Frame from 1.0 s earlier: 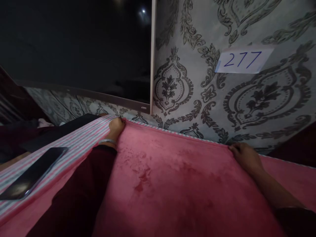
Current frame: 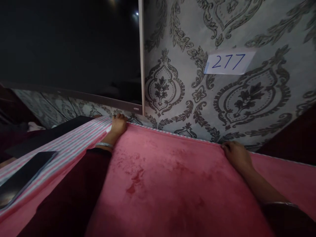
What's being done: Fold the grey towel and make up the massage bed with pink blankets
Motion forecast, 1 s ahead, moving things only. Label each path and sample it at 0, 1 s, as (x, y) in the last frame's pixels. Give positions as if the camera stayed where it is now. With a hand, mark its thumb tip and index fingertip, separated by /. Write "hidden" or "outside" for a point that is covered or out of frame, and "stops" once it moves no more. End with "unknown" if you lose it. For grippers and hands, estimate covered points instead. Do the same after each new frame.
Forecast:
pink fleece blanket: (178, 184) (215, 215)
left hand: (128, 123)/(129, 122) (173, 147)/(173, 136)
right hand: (224, 145)/(221, 147) (208, 145)/(204, 140)

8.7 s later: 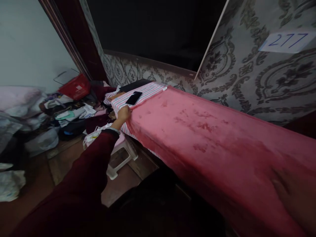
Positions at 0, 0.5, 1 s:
left hand: (131, 111)/(129, 110) (143, 102)/(145, 101) (146, 102)/(146, 101)

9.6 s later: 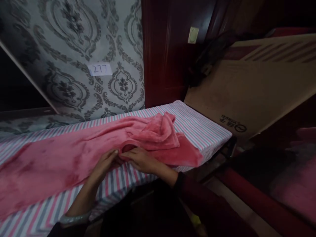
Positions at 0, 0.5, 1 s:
left hand: (121, 151)/(121, 156) (167, 148)/(170, 143) (159, 133)/(160, 136)
right hand: (128, 161)/(119, 161) (187, 139)/(184, 133) (181, 138)/(178, 136)

